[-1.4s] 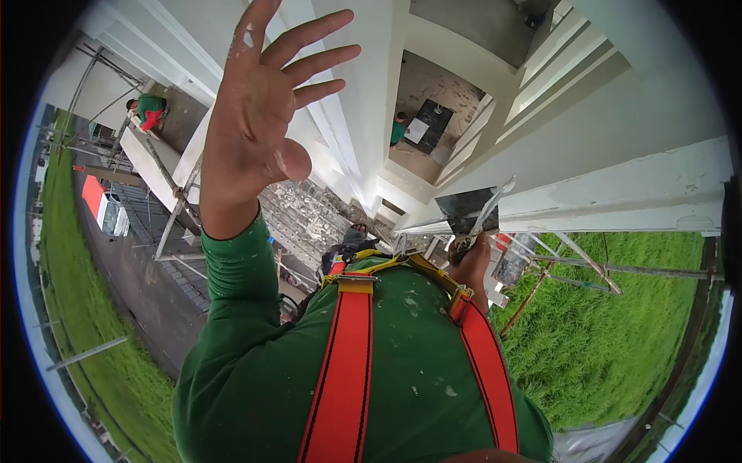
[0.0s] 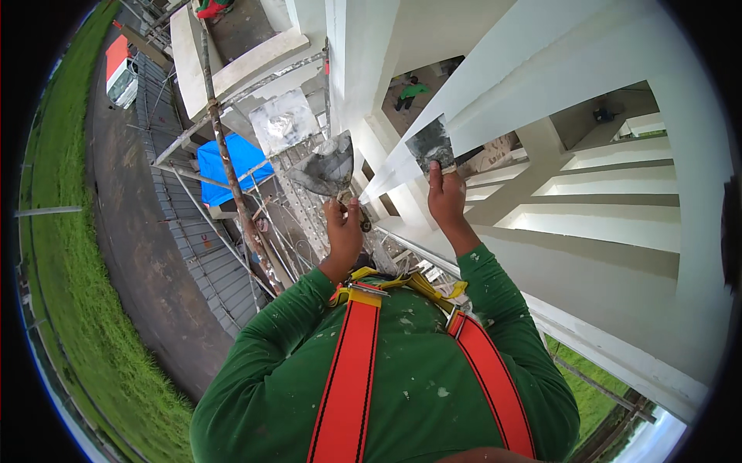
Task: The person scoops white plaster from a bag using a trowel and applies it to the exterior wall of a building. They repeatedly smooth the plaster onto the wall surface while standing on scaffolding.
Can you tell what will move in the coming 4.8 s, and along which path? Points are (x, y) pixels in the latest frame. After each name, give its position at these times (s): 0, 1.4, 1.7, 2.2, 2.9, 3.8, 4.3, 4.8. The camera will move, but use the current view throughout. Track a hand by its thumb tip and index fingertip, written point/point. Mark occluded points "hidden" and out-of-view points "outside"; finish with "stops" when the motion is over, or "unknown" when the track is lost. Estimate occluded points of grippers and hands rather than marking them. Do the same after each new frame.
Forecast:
wide putty knife with handle: (328, 170) (249, 227) (227, 190) (239, 125) (252, 108) (254, 105) (263, 109) (263, 110)
square metal scraper blade: (431, 146) (446, 102) (444, 101) (346, 123) (298, 122) (296, 117) (274, 104) (276, 102)
left hand: (354, 200)/(351, 201) (264, 240)/(264, 247) (238, 204)/(236, 211) (236, 140)/(233, 141) (243, 117)/(240, 115) (249, 114)/(243, 118) (254, 114)/(255, 124) (257, 116)/(257, 125)
right hand: (431, 165)/(434, 178) (459, 116)/(455, 104) (456, 112)/(456, 105) (348, 125)/(352, 124) (304, 121)/(298, 123) (305, 115)/(300, 114) (277, 108)/(272, 97) (279, 104)/(274, 98)

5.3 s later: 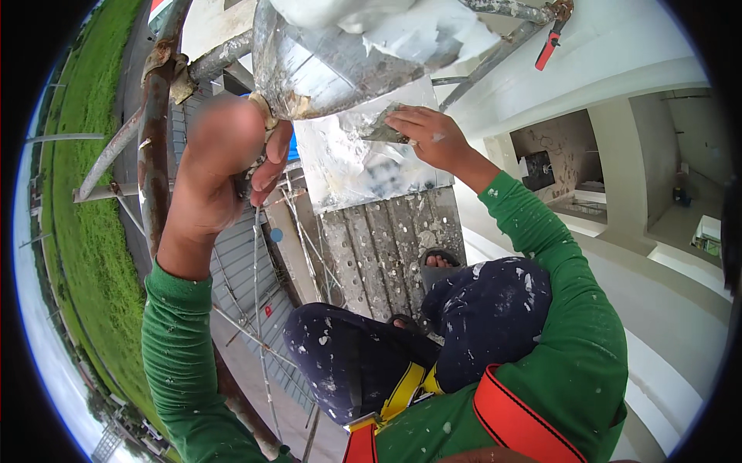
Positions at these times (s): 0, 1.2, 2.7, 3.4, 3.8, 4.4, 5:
wide putty knife with handle: (325, 64) (283, 67) (322, 109) (321, 81) (295, 70) (301, 109) hidden
square metal scraper blade: (386, 126) (423, 183) (425, 64) (369, 166) (415, 191) (621, 288) hidden
left hand: (249, 103)/(273, 158) (228, 94)/(248, 143) (251, 148)/(259, 201) (248, 99)/(261, 155) (247, 99)/(256, 152) (245, 159)/(258, 193) unknown
right hand: (416, 135)/(392, 122) (438, 170)/(426, 171) (427, 89)/(393, 23) (382, 173)/(373, 166) (435, 192)/(425, 187) (631, 302)/(630, 281) unknown

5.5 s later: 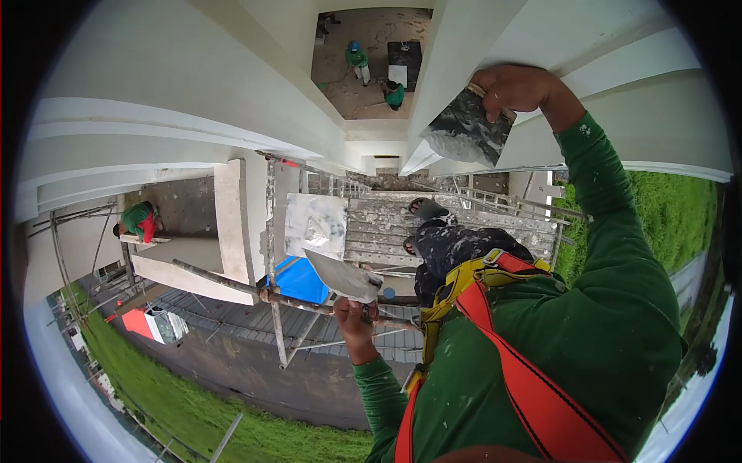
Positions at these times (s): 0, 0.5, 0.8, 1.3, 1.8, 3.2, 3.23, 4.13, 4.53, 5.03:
wide putty knife with handle: (345, 278) (391, 263) (448, 257) (509, 224) (555, 181) (575, 171) (576, 171) (635, 192) (606, 159) (587, 165)
square metal scraper blade: (470, 130) (459, 131) (526, 157) (587, 199) (642, 203) (638, 165) (640, 165) (662, 223) (639, 189) (615, 161)
left hand: (351, 302)/(359, 294) (394, 288)/(406, 287) (446, 286)/(451, 291) (507, 247)/(503, 258) (552, 194)/(537, 210) (575, 186)/(565, 210) (576, 186)/(566, 210) (640, 171)/(639, 170) (609, 175)/(596, 182) (589, 192)/(577, 206)
right hand: (493, 116)/(471, 102) (482, 122)/(462, 108) (546, 158)/(527, 144) (598, 199)/(591, 193) (644, 211)/(642, 208) (631, 167)/(646, 165) (631, 169)/(646, 168) (665, 217)/(665, 208) (637, 196)/(635, 190) (607, 169)/(617, 165)

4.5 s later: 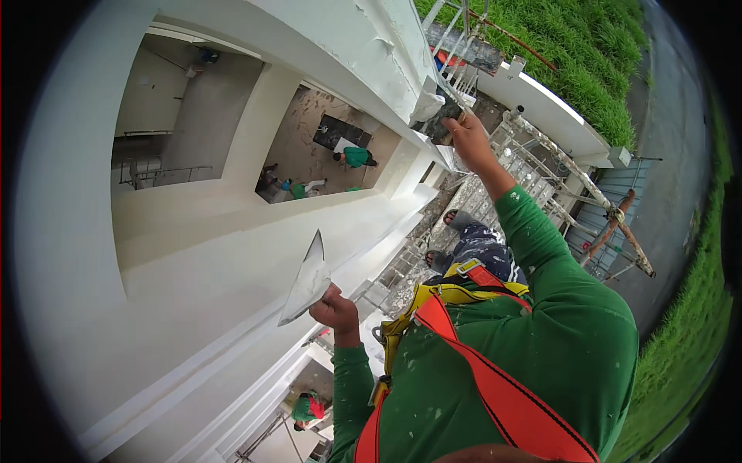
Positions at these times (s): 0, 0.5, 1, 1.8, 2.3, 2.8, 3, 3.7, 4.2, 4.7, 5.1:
wide putty knife with handle: (310, 284) (307, 312) (316, 308) (323, 299) (322, 294) (327, 246) (340, 207) (403, 227) (349, 286) (356, 280) (361, 268)
square metal scraper blade: (436, 112) (404, 119) (406, 124) (431, 130) (417, 111) (387, 46) (399, 47) (454, 183) (441, 128) (424, 141) (418, 134)
left hand: (323, 287)/(333, 292) (328, 318)/(343, 321) (335, 318)/(350, 322) (340, 310)/(360, 312) (340, 307)/(357, 309) (342, 268)/(356, 270) (354, 247)/(374, 248) (360, 248)/(358, 239) (365, 294)/(373, 299) (367, 284)/(370, 284) (374, 272)/(378, 276)
right hand: (443, 122)/(436, 119) (409, 138)/(409, 117) (409, 142)/(411, 123) (434, 126)/(431, 127) (422, 106)/(418, 107) (399, 36)/(391, 40) (426, 71)/(426, 58) (469, 161)/(437, 162) (447, 138)/(445, 134) (431, 149)/(428, 135) (423, 149)/(423, 135)

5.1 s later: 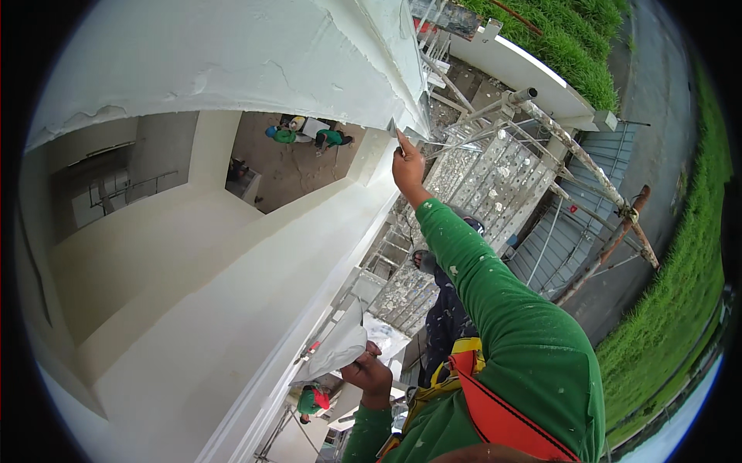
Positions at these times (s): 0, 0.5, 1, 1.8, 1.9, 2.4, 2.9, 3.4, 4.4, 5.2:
wide putty knife with handle: (340, 346) (348, 324) (349, 320) (347, 336) (348, 338) (351, 335) (351, 333) (350, 333) (304, 387) (302, 451)
square metal scraper blade: (394, 131) (394, 151) (402, 152) (400, 118) (399, 119) (416, 134) (417, 137) (411, 135) (339, 56) (414, 166)
left hand: (357, 352)/(363, 349) (367, 333)/(370, 330) (370, 330)/(371, 327) (367, 354)/(372, 350) (366, 355)/(371, 352) (369, 351)/(374, 347) (368, 345)/(374, 344) (367, 348)/(375, 346) (328, 404)/(340, 397) outside/(349, 452)
right hand: (402, 150)/(400, 131) (401, 160)/(401, 140) (406, 162)/(407, 150) (404, 127)/(399, 125) (410, 134)/(406, 134) (420, 127)/(418, 131) (429, 133)/(428, 134) (416, 124)/(411, 123) (332, 18)/(333, 15) outside

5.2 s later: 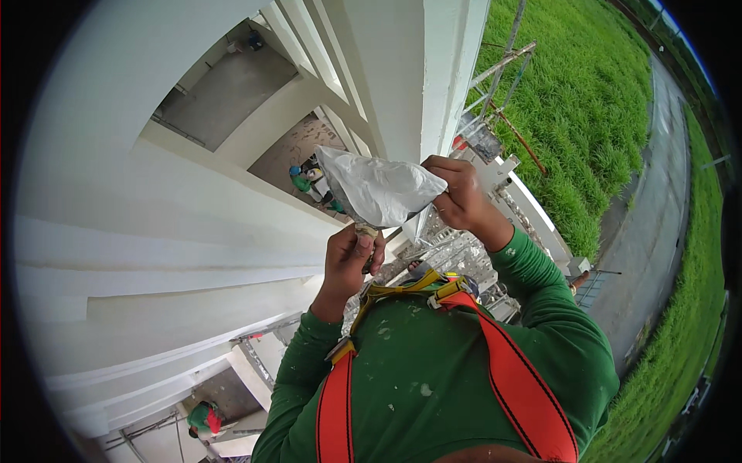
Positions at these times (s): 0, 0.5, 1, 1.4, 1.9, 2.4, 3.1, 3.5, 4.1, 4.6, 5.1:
wide putty knife with handle: (376, 192) (374, 221) (306, 272) (310, 277) (308, 270) (305, 292) (307, 305) (319, 301) (334, 307) (325, 296) (321, 274)
square metal scraper blade: (450, 143) (458, 171) (441, 164) (439, 147) (442, 80) (470, 122) (442, 126) (444, 186) (434, 189) (436, 168) (437, 116)
left hand: (365, 234)/(375, 243) (344, 238)/(345, 229) (321, 287)/(329, 296) (325, 293)/(335, 303) (323, 288)/(331, 292) (320, 306)/(329, 310) (327, 319)/(337, 327) (337, 315)/(347, 324) (349, 316)/(358, 323) (345, 307)/(354, 314) (336, 292)/(345, 299)
right hand: (443, 186)/(431, 178) (473, 168)/(457, 160) (447, 164)/(444, 162) (447, 143)/(437, 141) (449, 65)/(444, 71) (481, 123)/(473, 115) (450, 124)/(445, 124) (450, 180)/(446, 178) (435, 185)/(433, 186) (442, 163)/(439, 161) (450, 108)/(441, 109)

